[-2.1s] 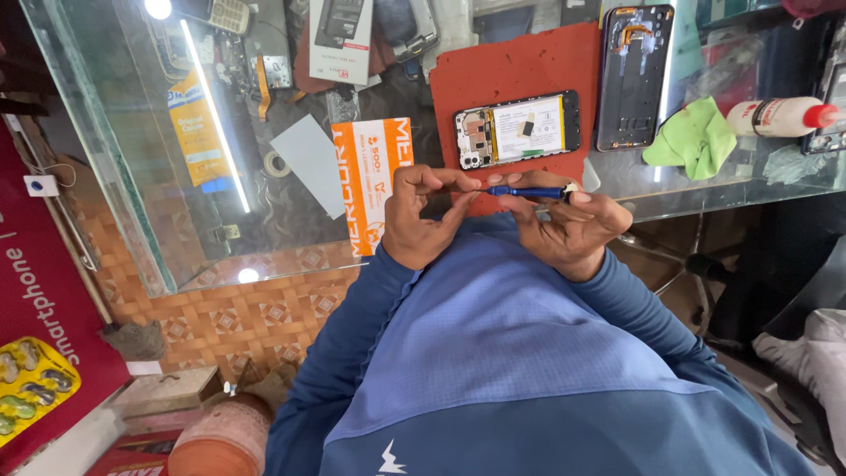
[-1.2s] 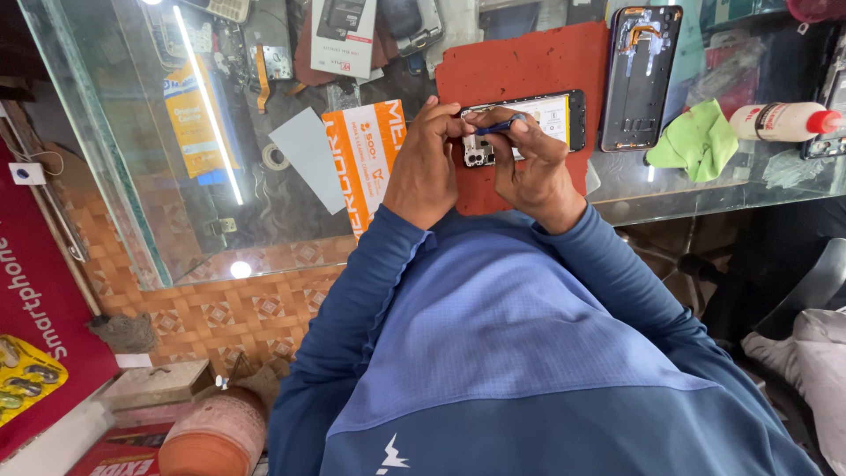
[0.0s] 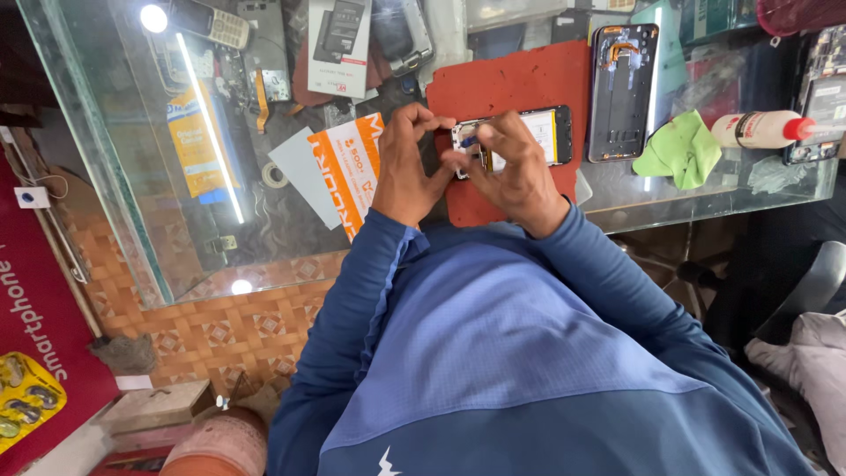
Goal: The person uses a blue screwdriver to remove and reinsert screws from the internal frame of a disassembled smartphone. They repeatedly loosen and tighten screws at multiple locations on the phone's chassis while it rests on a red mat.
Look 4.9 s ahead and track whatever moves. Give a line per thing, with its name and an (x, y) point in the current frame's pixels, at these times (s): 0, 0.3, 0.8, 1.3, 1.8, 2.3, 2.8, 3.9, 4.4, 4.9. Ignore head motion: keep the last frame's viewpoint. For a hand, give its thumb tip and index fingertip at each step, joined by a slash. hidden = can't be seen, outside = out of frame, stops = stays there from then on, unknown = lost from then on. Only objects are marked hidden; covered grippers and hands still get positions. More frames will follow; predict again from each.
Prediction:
blue screwdriver: (472, 140) (467, 139) (467, 137) (456, 143) (446, 148) (444, 155) (447, 154) (634, 127) (600, 151) (543, 210)
orange and white Mercury packet: (360, 175) (360, 175) (360, 175) (360, 175) (347, 193) (368, 153) (367, 155) (370, 142) stops
left hand: (462, 158)/(430, 115) (459, 160)/(429, 112) (456, 158)/(421, 115) (445, 153)/(413, 115) (335, 189)/(297, 174) (366, 150)/(344, 138) (369, 186)/(338, 159) (465, 155)/(462, 138) (505, 188)/(499, 174) (515, 227)/(516, 216)
right hand: (453, 156)/(484, 123) (453, 159)/(485, 131) (452, 142)/(477, 116) (454, 151)/(463, 129) (448, 154)/(455, 136) (446, 166)/(453, 150) (445, 158)/(458, 140) (626, 129)/(632, 130) (588, 152)/(600, 143) (534, 215)/(538, 216)

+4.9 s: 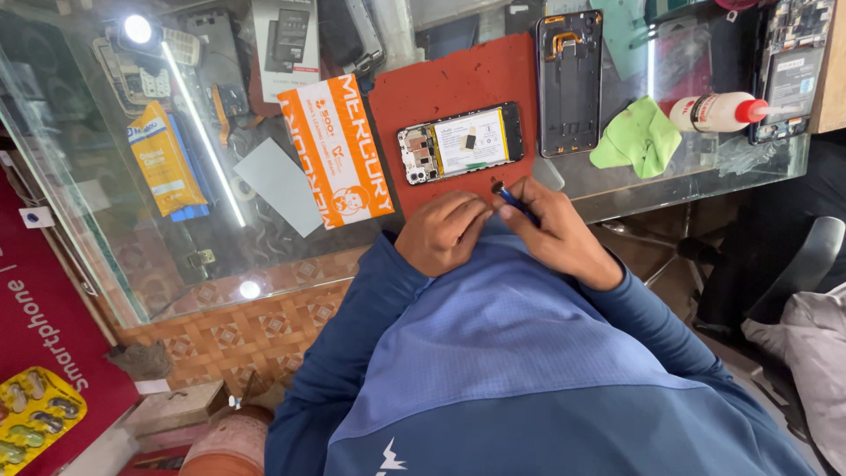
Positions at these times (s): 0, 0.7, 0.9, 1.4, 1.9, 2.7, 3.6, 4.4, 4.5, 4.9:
blue screwdriver: (514, 201) (538, 219) (529, 224) (502, 236) (502, 224) (549, 111) (541, 116) (544, 111) stops
left hand: (486, 221)/(485, 210) (477, 214)/(478, 202) (480, 218)/(479, 207) (476, 218)/(473, 207) (469, 209)/(466, 200) (486, 147)/(515, 116) (486, 156)/(512, 123) (524, 150)/(509, 115) stops
right hand: (505, 207)/(510, 208) (515, 217)/(571, 222) (510, 221)/(565, 232) (487, 232)/(514, 241) (488, 220)/(518, 223) (544, 119)/(577, 109) (539, 124)/(567, 111) (534, 119)/(569, 102) stops

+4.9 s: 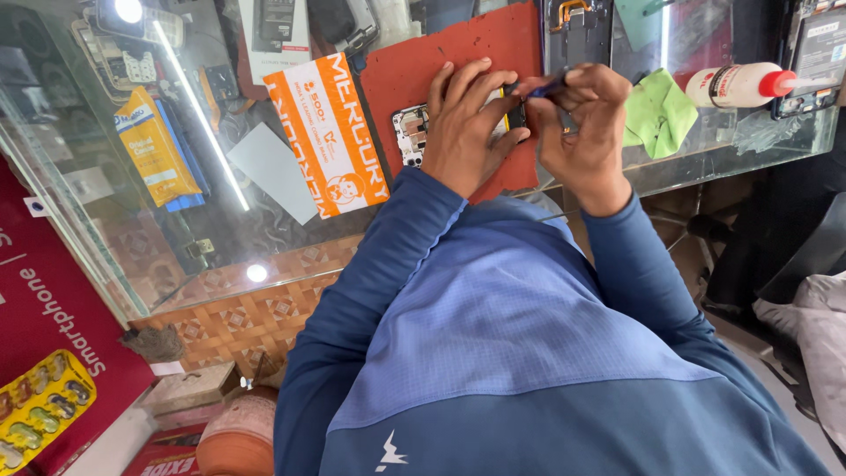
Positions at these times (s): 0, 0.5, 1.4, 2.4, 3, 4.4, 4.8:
blue screwdriver: (546, 89) (543, 90) (554, 97) (592, 123) (622, 94) (524, 191) (562, 178)
left hand: (526, 135)/(516, 102) (522, 135)/(516, 105) (526, 135)/(518, 101) (520, 143)/(518, 118) (503, 148)/(505, 131) (485, 217)/(489, 202) (473, 218)/(474, 203)
right hand: (534, 103)/(577, 76) (530, 109)/(572, 91) (535, 102)/(583, 86) (588, 126)/(597, 127) (625, 94)/(619, 83) (503, 208)/(511, 207) (546, 182)/(559, 167)

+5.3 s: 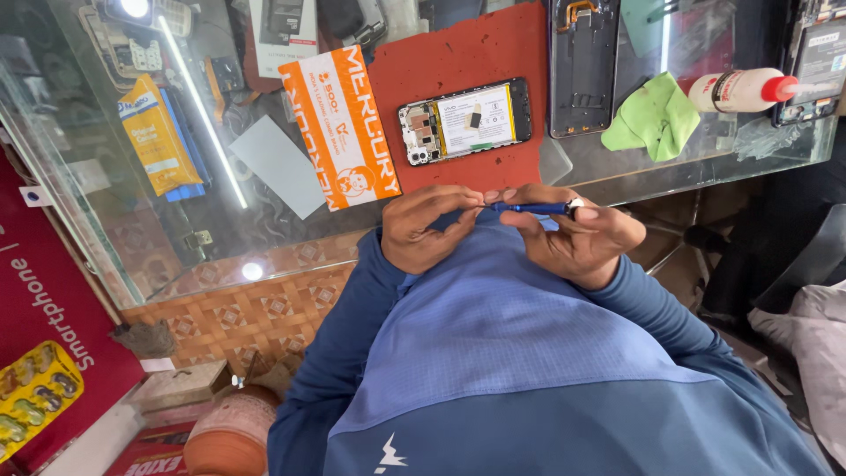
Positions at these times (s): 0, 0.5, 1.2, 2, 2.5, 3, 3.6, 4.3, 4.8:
blue screwdriver: (531, 208) (456, 198) (408, 149) (409, 147) (409, 150) (403, 148) (424, 133) (604, 89) (693, 121)
left hand: (477, 211)/(475, 197) (430, 189)/(422, 177) (386, 182)/(394, 156) (414, 163)/(387, 111) (405, 158)/(382, 110) (398, 160)/(377, 111) (389, 161)/(372, 112) (406, 140)/(405, 118) (568, 122)/(569, 122)
right hand: (507, 210)/(564, 213) (458, 195)/(447, 187) (417, 156)/(406, 150) (391, 162)/(402, 139) (393, 162)/(403, 141) (391, 167)/(402, 146) (418, 149)/(448, 123) (577, 94)/(644, 81) (664, 118)/(740, 123)

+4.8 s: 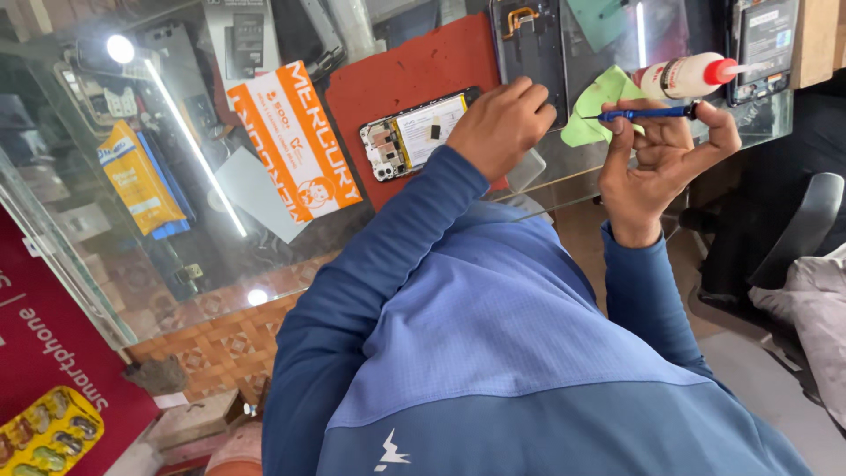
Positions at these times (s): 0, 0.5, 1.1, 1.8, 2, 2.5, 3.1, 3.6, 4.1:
blue screwdriver: (644, 114) (657, 110) (621, 110) (663, 118) (637, 135) (540, 194) (524, 176) (491, 84) (474, 83)
left hand: (532, 125)/(533, 125) (550, 112)/(548, 113) (555, 113)/(553, 113) (559, 129)/(556, 119) (483, 140)/(471, 122) (471, 189)/(433, 175) (472, 167)/(432, 155) (452, 117)/(449, 59) (458, 126)/(440, 85)
right hand: (618, 113)/(687, 112) (629, 112)/(702, 106) (597, 119)/(656, 110) (633, 118)/(715, 117) (606, 138)/(690, 133) (517, 191)/(576, 207) (505, 173)/(549, 179) (489, 95)/(514, 75) (474, 93)/(494, 74)

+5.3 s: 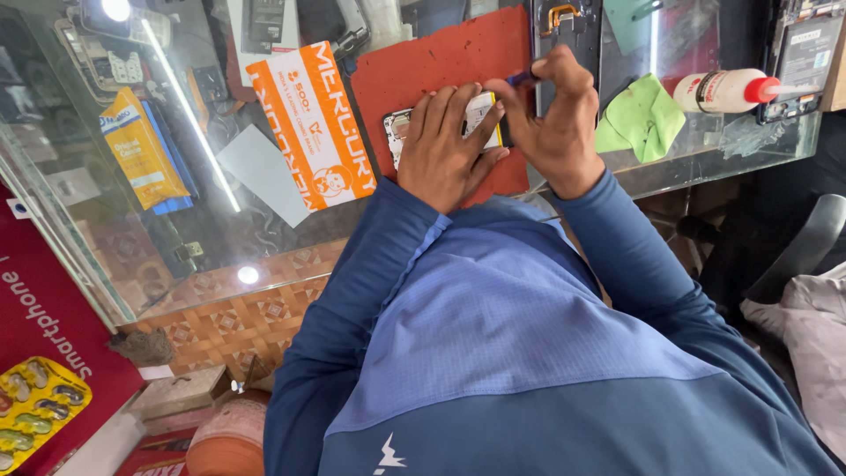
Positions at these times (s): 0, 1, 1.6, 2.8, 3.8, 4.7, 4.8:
blue screwdriver: (520, 78) (619, 22) (588, 44) (665, 83) (642, 143) (554, 192) (547, 199)
left hand: (505, 152)/(497, 104) outside outside (568, 66)/(568, 67) (485, 135)/(457, 111) (498, 178)/(467, 161) (496, 176)/(466, 162)
right hand: (495, 82)/(541, 58) (613, 50)/outside (606, 49)/(606, 46) (643, 76)/(634, 86) (613, 141)/(699, 125) (529, 193)/(594, 208) (521, 199)/(578, 209)

